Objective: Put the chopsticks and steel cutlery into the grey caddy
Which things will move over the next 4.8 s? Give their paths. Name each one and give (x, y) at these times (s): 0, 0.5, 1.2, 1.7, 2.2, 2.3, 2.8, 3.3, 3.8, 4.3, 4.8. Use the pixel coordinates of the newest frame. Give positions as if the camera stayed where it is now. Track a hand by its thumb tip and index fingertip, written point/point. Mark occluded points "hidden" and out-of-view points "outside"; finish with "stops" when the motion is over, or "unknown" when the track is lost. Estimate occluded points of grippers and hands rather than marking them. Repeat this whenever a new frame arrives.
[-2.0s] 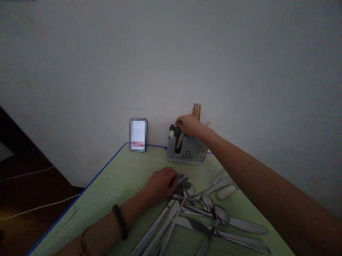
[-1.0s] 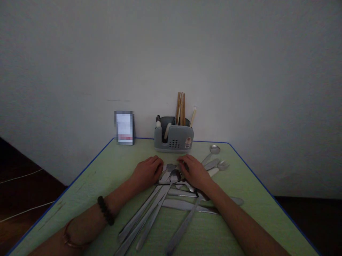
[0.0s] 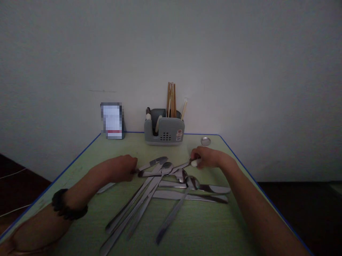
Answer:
steel table knife: (137, 171) (141, 162) (162, 151) (184, 107) (155, 96) (154, 99) (153, 112) (153, 112) (160, 115) stops
steel table knife: (133, 198) (133, 198) (133, 198) (133, 198) (133, 198) (133, 198) (133, 198) (133, 198) (133, 198) (133, 198) (138, 188)
left hand: (128, 172)/(131, 173) (141, 162)/(141, 165) (160, 158)/(156, 162) (159, 152)/(156, 155) (154, 157)/(153, 159) (154, 157)/(152, 159) (154, 157)/(153, 158) (153, 157)/(153, 158) (156, 171)/(153, 167) (153, 174)/(153, 166) (140, 188)/(137, 175)
right hand: (201, 167)/(192, 162) (175, 159)/(174, 157) (178, 139)/(176, 137) (188, 96)/(186, 107) (154, 87)/(154, 92) (153, 91)/(153, 96) (153, 104)/(152, 107) (155, 103)/(155, 102) (172, 142)/(167, 137) (172, 156)/(170, 157) (172, 157)/(171, 157)

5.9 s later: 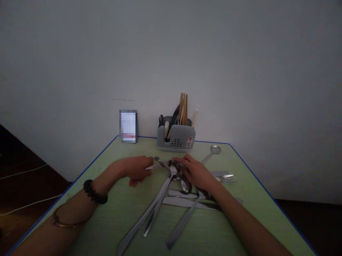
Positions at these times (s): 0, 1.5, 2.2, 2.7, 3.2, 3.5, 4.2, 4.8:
steel table knife: (150, 168) (179, 150) (185, 90) (173, 119) (176, 121) stops
steel table knife: (149, 210) (149, 210) (149, 210) (149, 210) (149, 210) (149, 210) (152, 206) (154, 175)
long steel spoon: (162, 196) (175, 215) stops
short steel spoon: (170, 169) (179, 168) (179, 168) (179, 168) (179, 168) (179, 168) (179, 168) (175, 176)
left hand: (150, 173)/(150, 174) (170, 163)/(163, 169) (170, 166)/(166, 169) (169, 167)/(167, 170) (169, 168)/(166, 171) (169, 168)/(166, 171) (158, 187)/(156, 185) (148, 178)/(148, 176)
right hand: (184, 168)/(174, 158) (187, 144)/(184, 152) (184, 86)/(184, 94) (174, 113)/(178, 116) (178, 114)/(183, 117) (182, 116)/(185, 123) (180, 166)/(181, 171) (176, 175)/(170, 172)

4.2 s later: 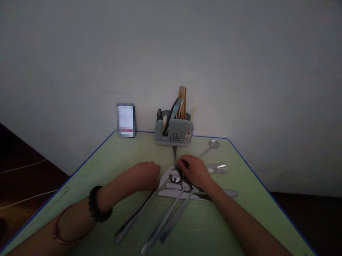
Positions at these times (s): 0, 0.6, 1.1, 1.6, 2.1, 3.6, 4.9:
steel table knife: (150, 197) (152, 168) (144, 163) (146, 164) (137, 157) (166, 156) (192, 79)
steel table knife: (199, 189) (199, 189) (199, 189) (199, 189) (169, 184) (186, 188) (186, 188)
long steel spoon: (170, 210) (170, 210) (170, 210) (170, 210) (152, 196) hidden (152, 170)
short steel spoon: (175, 161) (173, 169) (168, 169) (176, 159) (177, 155) stops
left hand: (156, 179)/(154, 178) (146, 171)/(146, 169) (133, 163)/(139, 161) (137, 165)/(138, 164) (130, 162)/(129, 162) (165, 159)/(160, 162) (156, 147)/(158, 136)
right hand: (178, 160)/(179, 165) (174, 168)/(168, 165) (171, 170)/(176, 169) (179, 177)/(178, 161) (164, 185)/(164, 181) (176, 155)/(174, 160) (189, 76)/(187, 85)

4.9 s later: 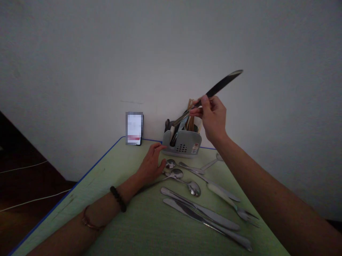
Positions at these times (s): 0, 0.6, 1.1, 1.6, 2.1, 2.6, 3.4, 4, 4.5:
steel table knife: (206, 97) (175, 125) (178, 124) stops
steel table knife: (199, 207) (199, 207) (199, 207) (199, 207) (199, 207) (192, 203) (182, 194) (184, 191) (184, 191)
steel table knife: (203, 222) (203, 222) (203, 222) (203, 222) (203, 222) (197, 219) (190, 208) (179, 200) (179, 200)
long steel spoon: (158, 183) (158, 183) (158, 183) (158, 183) (158, 183) (158, 183) (158, 183) (146, 192) (149, 188)
short steel spoon: (185, 168) (185, 168) (185, 168) (185, 168) (185, 168) (185, 168) (185, 168) (182, 169) (177, 164)
left hand: (163, 158)/(166, 147) (162, 161)/(166, 143) (162, 162)/(167, 145) (166, 165)/(170, 161) (171, 184)/(178, 167) (171, 180)/(177, 166) (172, 186)/(180, 171) (170, 172)/(172, 170) (167, 167)/(166, 163)
right hand: (203, 93)/(200, 101) (174, 115)/(176, 112) (185, 119)/(181, 108) (184, 170)/(181, 166) (183, 173)/(180, 169) (191, 223)/(186, 209) (191, 209)/(188, 203) (192, 173)/(193, 174) (203, 185)/(199, 176)

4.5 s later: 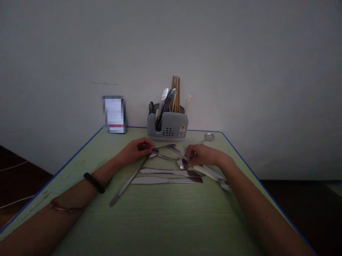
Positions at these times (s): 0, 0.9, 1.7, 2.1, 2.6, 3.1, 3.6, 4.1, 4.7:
steel table knife: (188, 158) (194, 163) (186, 153) (180, 145) (171, 133) (175, 146) (174, 143) (177, 141) (180, 140)
steel table knife: (172, 172) (179, 177) (175, 174) stops
steel table knife: (167, 181) (174, 182) stops
left hand: (154, 152)/(153, 148) (159, 169)/(160, 159) (158, 154)/(162, 144) (157, 152)/(156, 149) (155, 148)/(150, 154) (160, 155)/(154, 154) (158, 153)/(160, 148) (156, 151)/(160, 145) (157, 152)/(157, 151)
right hand: (190, 165)/(187, 157) (193, 165)/(189, 164) (183, 153)/(182, 154) (178, 150)/(177, 149) (161, 154)/(158, 157) (166, 154)/(164, 149) (172, 143)/(167, 144) (176, 141)/(173, 143) (177, 140)/(172, 143)

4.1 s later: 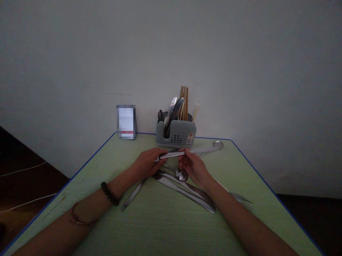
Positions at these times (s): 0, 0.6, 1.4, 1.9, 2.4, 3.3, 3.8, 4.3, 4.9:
steel table knife: (187, 151) (189, 150) (188, 150) (192, 152) (192, 152) (192, 151) (193, 148) (194, 148) (204, 114)
left hand: (164, 159)/(168, 153) (165, 160)/(165, 159) (159, 156)/(163, 151) (156, 153)/(163, 140) (156, 156)/(159, 135) stops
right hand: (185, 149)/(181, 151) (186, 149)/(180, 152) (185, 149)/(181, 159) (191, 147)/(187, 157) (191, 147)/(187, 155) (191, 142)/(188, 152) (192, 139)/(189, 149) (193, 138)/(190, 150) (196, 112)/(192, 122)

